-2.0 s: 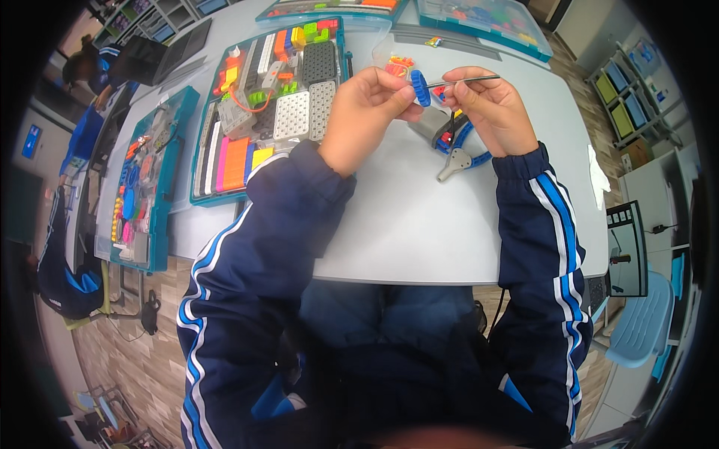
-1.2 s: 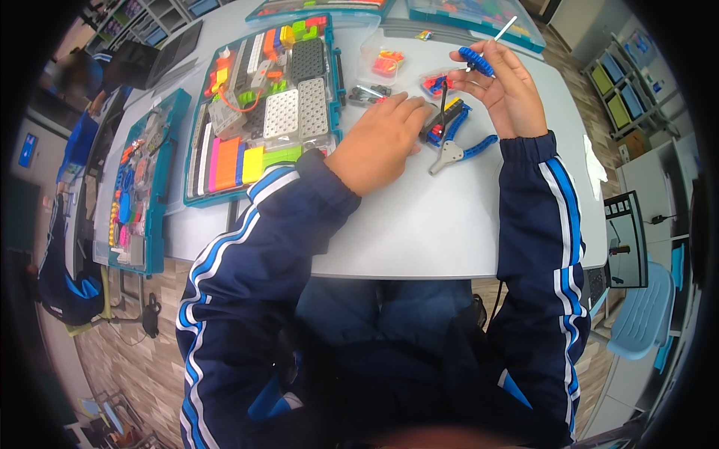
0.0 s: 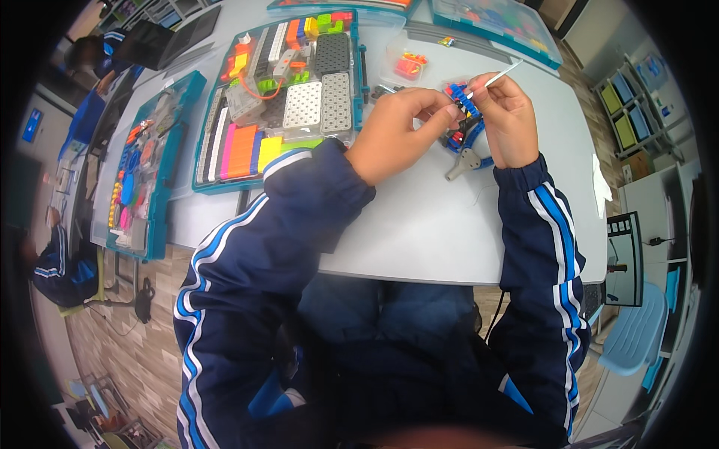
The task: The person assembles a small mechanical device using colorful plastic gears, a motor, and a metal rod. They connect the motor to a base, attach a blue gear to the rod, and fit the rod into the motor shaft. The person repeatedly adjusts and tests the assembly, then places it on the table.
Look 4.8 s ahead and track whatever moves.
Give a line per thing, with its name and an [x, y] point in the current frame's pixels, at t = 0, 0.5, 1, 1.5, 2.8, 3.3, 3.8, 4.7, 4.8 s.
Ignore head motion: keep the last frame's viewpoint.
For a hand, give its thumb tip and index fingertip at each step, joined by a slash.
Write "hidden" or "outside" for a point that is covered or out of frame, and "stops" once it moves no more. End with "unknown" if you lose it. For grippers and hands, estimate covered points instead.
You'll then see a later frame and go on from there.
large blue gear: [464, 102] [464, 101] [475, 98] [476, 101] [521, 93] [530, 88] [526, 75] [522, 106] [518, 106]
metal rod: [492, 81] [493, 78] [493, 78] [501, 75] [507, 56] [515, 57] [502, 45] [484, 87] [481, 88]
gray motor assembly with red gears and black cable: [457, 135] [457, 135] [457, 135] [457, 135] [454, 133] [457, 98] [435, 65] [424, 63] [423, 61]
left hand: [453, 116]/[453, 115] [454, 114]/[452, 113] [456, 113]/[456, 107] [459, 115]/[460, 113] [431, 151]/[450, 119] [435, 129]/[447, 87] [429, 106]/[431, 60] [417, 92]/[411, 52] [413, 90]/[410, 52]
right hand: [474, 86]/[471, 86] [474, 84]/[471, 85] [491, 85]/[476, 81] [498, 83]/[482, 87] [527, 62]/[502, 56] [552, 61]/[519, 62] [543, 69]/[506, 48] [517, 109]/[501, 102] [506, 116]/[496, 105]

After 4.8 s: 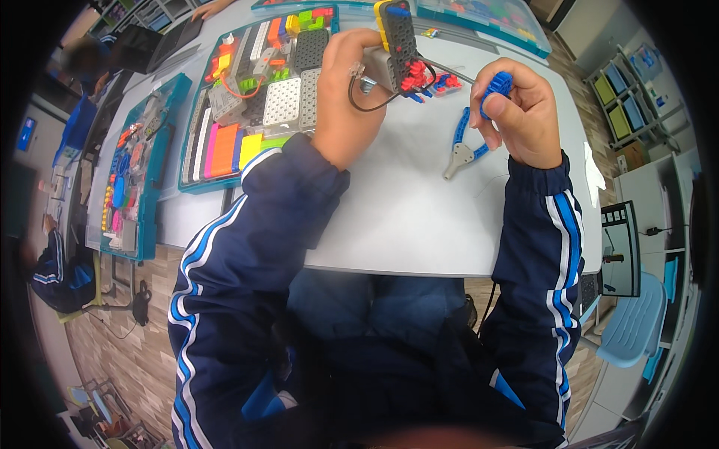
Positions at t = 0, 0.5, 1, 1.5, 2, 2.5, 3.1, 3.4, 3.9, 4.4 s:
large blue gear: [497, 91] [485, 87] [482, 67] [482, 65] [481, 64] [485, 64] [495, 63] [494, 64] [490, 65] [502, 75]
metal rod: [456, 74] [445, 74] [448, 66] [451, 65] [450, 64] [454, 65] [463, 53] [461, 52] [460, 51] [454, 64]
gray motor assembly with red gears and black cable: [399, 52] [396, 57] [387, 49] [391, 52] [396, 52] [399, 51] [394, 49] [386, 49] [384, 51] [386, 66]
left hand: [392, 81]/[385, 43] [381, 85]/[383, 45] [386, 86]/[377, 45] [383, 56]/[380, 44] [383, 57]/[387, 49] [393, 58]/[397, 53] [383, 53]/[384, 53] [377, 53]/[378, 50] [370, 52]/[376, 48] [365, 49]/[396, 53]
right hand: [483, 101]/[474, 91] [465, 107]/[453, 89] [471, 81]/[452, 71] [473, 71]/[454, 65] [473, 71]/[454, 66] [478, 68]/[458, 63] [499, 54]/[473, 52] [498, 53]/[473, 53] [499, 51]/[473, 58] [518, 62]/[484, 64]

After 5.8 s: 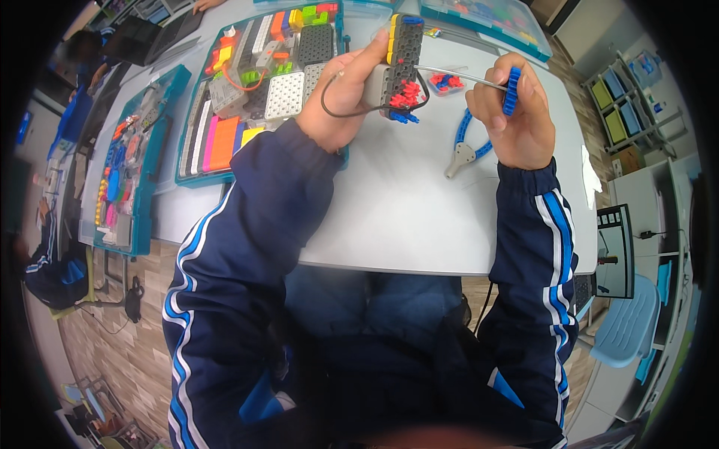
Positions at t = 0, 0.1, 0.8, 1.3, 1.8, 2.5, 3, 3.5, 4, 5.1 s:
large blue gear: [512, 90] [514, 90] [482, 71] [514, 66] [468, 73] [505, 64] [515, 133] [489, 126] [429, 120] [412, 100]
metal rod: [464, 76] [465, 76] [455, 55] [497, 47] [448, 59] [479, 34] [462, 109] [445, 110] [414, 103] [419, 103]
gray motor assembly with red gears and black cable: [402, 70] [403, 69] [413, 78] [416, 131] [417, 125] [396, 87] [393, 99] [395, 100] [407, 107] [400, 116]
small black bushing: hidden hidden hidden hidden hidden hidden [525, 138] [501, 133] hidden [418, 103]
left hand: [379, 33]/[411, 52] [377, 31]/[409, 52] [400, 54]/[419, 60] [425, 102]/[447, 104] [423, 100]/[447, 95] [400, 60]/[425, 63] [372, 36]/[411, 64] [364, 41]/[419, 67] [369, 47]/[414, 69] [375, 48]/[428, 69]
right hand: [531, 74]/[499, 80] [533, 74]/[501, 79] [503, 56]/[476, 61] [533, 56]/[501, 42] [487, 56]/[457, 61] [525, 63]/[499, 51] [541, 115]/[493, 133] [506, 99]/[462, 125] [441, 99]/[420, 109] [428, 101]/[425, 93]

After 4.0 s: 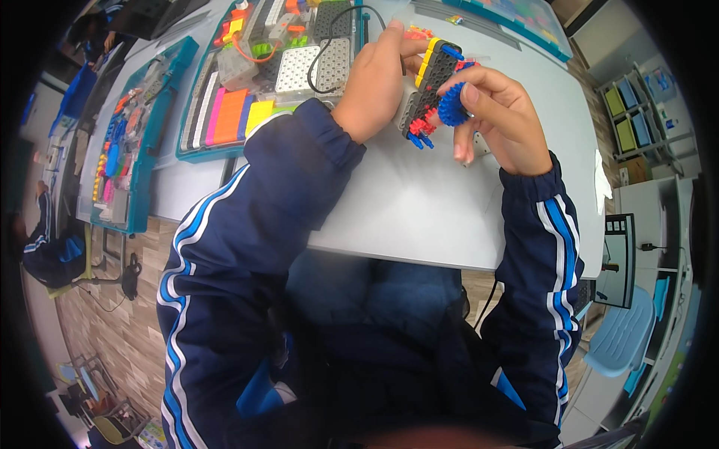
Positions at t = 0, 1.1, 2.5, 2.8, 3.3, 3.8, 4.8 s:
large blue gear: [454, 106] [436, 84] [458, 122] [463, 186] [464, 165] [473, 140] [433, 28]
metal rod: [439, 86] [444, 87] [437, 84] [455, 153] hidden hidden hidden
gray motor assembly with red gears and black cable: [428, 91] [420, 99] [439, 120] [446, 178] [451, 161] [450, 134] [403, 48]
small black bushing: hidden [442, 87] [462, 130] [464, 196] [467, 171] [477, 145] [422, 41]
left hand: [393, 25]/[437, 52] [399, 26]/[452, 54] [440, 42]/[464, 84] [494, 121]/[472, 157] [464, 132]/[454, 122] [461, 105]/[459, 106] [396, 19]/[411, 33]
right hand: [468, 85]/[444, 94] [454, 86]/[450, 77] [505, 53]/[469, 59] [514, 60]/[461, 59] [549, 56]/[532, 58] [534, 61]/[510, 50] [518, 51]/[502, 52]

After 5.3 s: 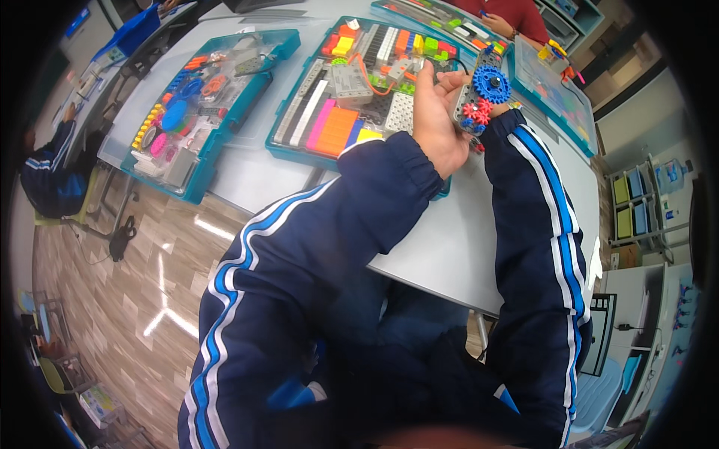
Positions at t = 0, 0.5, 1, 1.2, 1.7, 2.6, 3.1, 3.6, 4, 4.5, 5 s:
large blue gear: [491, 84] [483, 79] [505, 119] [504, 119] [540, 174] [509, 127] [513, 140] [509, 144] [509, 142] [512, 145] [516, 146]
gray motor assembly with red gears and black cable: [476, 99] [469, 93] [490, 124] [488, 124] [523, 175] [493, 132] [496, 139] [493, 144] [492, 141] [494, 143] [500, 145]
gray switch with orange lever: [400, 67] [400, 67] [439, 87] [430, 95] [427, 96] [478, 89] [498, 96] [510, 98] [512, 102] stops
gray battery box: [349, 83] [349, 83] [375, 94] [374, 91] [373, 92] [385, 96] [390, 97] [408, 100] stops
small black bushing: [494, 83] [486, 77] [510, 119] [507, 120] [547, 179] [515, 128] [517, 142] [512, 147] [511, 143] [514, 147] [518, 150]
left hand: [420, 64]/[464, 75] [421, 63]/[452, 74] [464, 81]/[477, 99] [465, 81]/[476, 103] [492, 117]/[499, 124] [461, 84]/[473, 96] [472, 87]/[493, 105] [480, 88]/[502, 105] [482, 88]/[506, 116] [488, 95]/[508, 118] [485, 94]/[505, 111]
right hand: [454, 67]/[450, 73] [437, 62]/[435, 70] [494, 95]/[488, 99] [499, 100]/[491, 101] [436, 107]/[433, 116] [497, 96]/[489, 92] [525, 92]/[507, 87] [524, 89]/[520, 83] [520, 98]/[522, 94] [519, 108]/[523, 104] [513, 113]/[517, 105]

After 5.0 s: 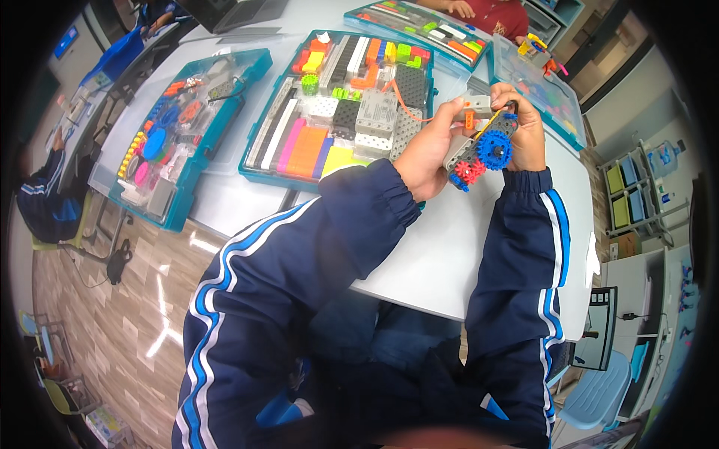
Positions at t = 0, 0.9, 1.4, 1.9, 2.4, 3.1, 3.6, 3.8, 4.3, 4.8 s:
large blue gear: [494, 149] [501, 156] [501, 156] [500, 153] [492, 143] [486, 138] stops
gray switch with orange lever: [475, 108] [477, 102] [476, 101] [477, 99] [474, 98] [466, 97] stops
small black bushing: [498, 153] [507, 160] [506, 160] [505, 155] [497, 145] [491, 138] stops
right hand: [490, 115]/[493, 105] [504, 98]/[500, 99] [498, 96]/[495, 93] [506, 95]/[496, 73] [479, 127]/[491, 68] [464, 122]/[477, 72] stops

